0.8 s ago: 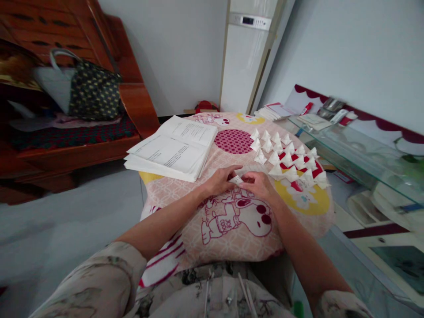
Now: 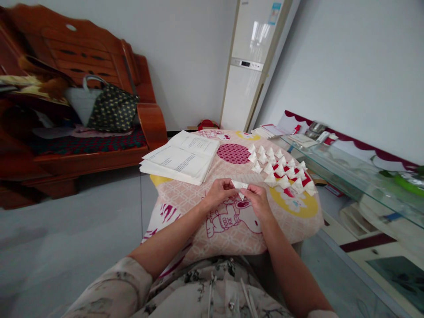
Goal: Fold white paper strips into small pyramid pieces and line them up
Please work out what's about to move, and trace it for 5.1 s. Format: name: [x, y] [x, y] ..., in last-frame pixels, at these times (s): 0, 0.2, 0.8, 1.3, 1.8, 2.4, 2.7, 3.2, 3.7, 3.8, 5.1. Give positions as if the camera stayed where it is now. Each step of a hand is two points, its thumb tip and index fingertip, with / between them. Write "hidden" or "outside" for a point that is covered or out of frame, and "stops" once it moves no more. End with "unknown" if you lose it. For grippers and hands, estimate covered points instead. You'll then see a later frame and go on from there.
left hand: [241, 191]/[236, 192] [240, 190]/[235, 194] [233, 180]/[230, 189] [239, 185]/[234, 192] [234, 179]/[234, 185] [238, 188]/[239, 187] [238, 191]/[242, 188] [239, 188]/[240, 184] [234, 179]/[233, 186] stops
right hand: [241, 190]/[243, 196] [241, 191]/[243, 197] [239, 191]/[242, 198] [238, 192]/[241, 197] [246, 187]/[245, 193] [240, 189]/[240, 197] [241, 189]/[240, 195] [239, 191]/[240, 194] [234, 196]/[239, 199] [234, 194]/[237, 197] [242, 190]/[242, 198]

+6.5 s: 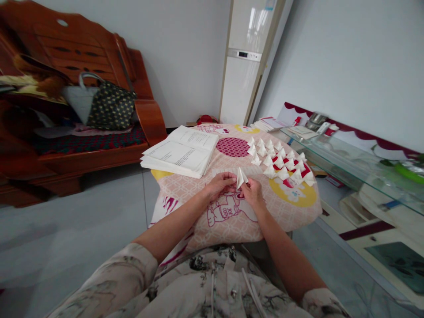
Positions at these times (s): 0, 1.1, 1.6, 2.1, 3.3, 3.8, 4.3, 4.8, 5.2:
small folded white paper piece: [241, 178] [238, 184] stops
left hand: [239, 181]/[237, 180] [239, 180]/[235, 184] [239, 181]/[236, 184] [240, 185]/[238, 183] [241, 182]/[237, 182] [239, 183]/[237, 177] [238, 185]/[239, 176] [244, 189]/[242, 180] [243, 187]/[245, 180]

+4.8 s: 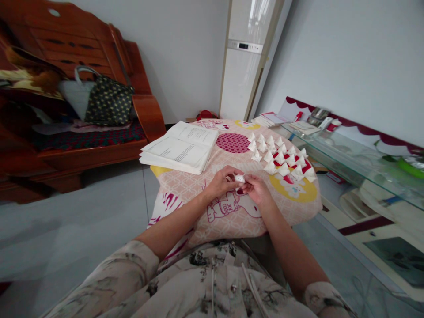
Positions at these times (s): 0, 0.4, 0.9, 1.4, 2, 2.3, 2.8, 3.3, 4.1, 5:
small folded white paper piece: [240, 179] [240, 181] [240, 182] [237, 183] [235, 180] [234, 181] [235, 184] [235, 186] [233, 182] [238, 175]
left hand: [244, 185]/[242, 176] [243, 183]/[245, 176] [240, 178]/[241, 175] [238, 177]/[237, 179] [236, 174]/[233, 178] [236, 175]/[233, 178] [236, 178]/[233, 182] [239, 179]/[234, 183] [235, 176]/[231, 180] [240, 178]/[234, 185]
right hand: [243, 177]/[243, 179] [243, 177]/[244, 178] [243, 177]/[242, 175] [240, 178]/[240, 177] [246, 174]/[244, 180] [240, 177]/[239, 182] [239, 178]/[240, 184] [236, 180]/[239, 187] [234, 186]/[236, 191] [239, 179]/[240, 186]

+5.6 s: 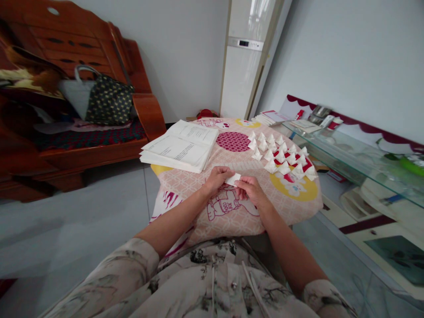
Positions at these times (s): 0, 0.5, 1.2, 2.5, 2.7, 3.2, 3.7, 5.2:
left hand: [237, 171]/[230, 179] [239, 174]/[232, 183] [239, 175]/[233, 181] [236, 176]/[234, 180] [237, 176]/[234, 180] [234, 176]/[234, 180] [233, 176]/[232, 179] [241, 181]/[239, 183]
right hand: [235, 182]/[237, 190] [238, 179]/[239, 187] [236, 182]/[239, 190] [236, 184]/[234, 180] [236, 184]/[234, 180] [234, 185]/[233, 180] [234, 180]/[232, 179] [239, 180]/[238, 183]

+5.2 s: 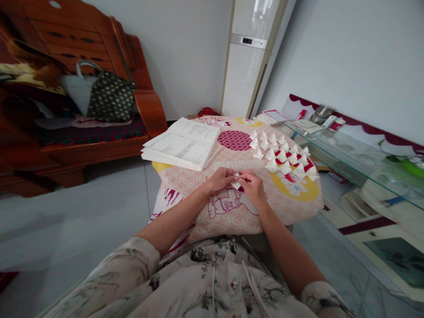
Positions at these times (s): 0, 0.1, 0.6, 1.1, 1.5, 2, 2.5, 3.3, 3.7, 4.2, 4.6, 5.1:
left hand: [242, 179]/[240, 181] [242, 179]/[240, 181] [240, 175]/[238, 180] [239, 171]/[238, 176] [238, 172]/[240, 176] [238, 169]/[236, 174] [238, 172]/[241, 174] [235, 178]/[237, 182] [235, 180]/[235, 186] [235, 176]/[232, 183] stops
right hand: [240, 179]/[239, 181] [240, 178]/[239, 181] [245, 173]/[244, 177] [240, 176]/[241, 176] [241, 177]/[242, 176] [246, 173]/[243, 176] [241, 176]/[241, 177] [239, 184]/[239, 188] [239, 188]/[239, 192] [237, 182]/[238, 188] stops

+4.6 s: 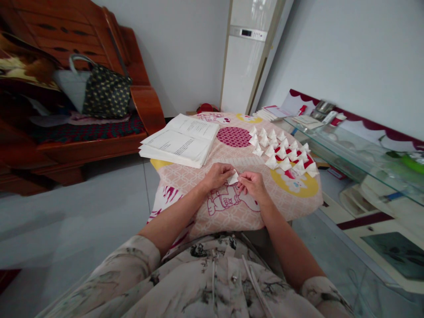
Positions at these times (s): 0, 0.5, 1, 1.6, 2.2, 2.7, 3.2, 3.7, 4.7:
left hand: [235, 172]/[231, 179] [237, 171]/[234, 177] [237, 167]/[237, 177] [239, 173]/[236, 173] [233, 176]/[231, 180] [230, 183]/[230, 184] [234, 182]/[230, 185] [241, 178]/[237, 181] [241, 176]/[235, 179]
right hand: [236, 177]/[238, 182] [236, 176]/[239, 182] [239, 176]/[240, 179] [243, 173]/[244, 176] [241, 176]/[242, 180] [239, 179]/[240, 183] [241, 177]/[242, 182] [242, 175]/[243, 180] [240, 177]/[241, 182]

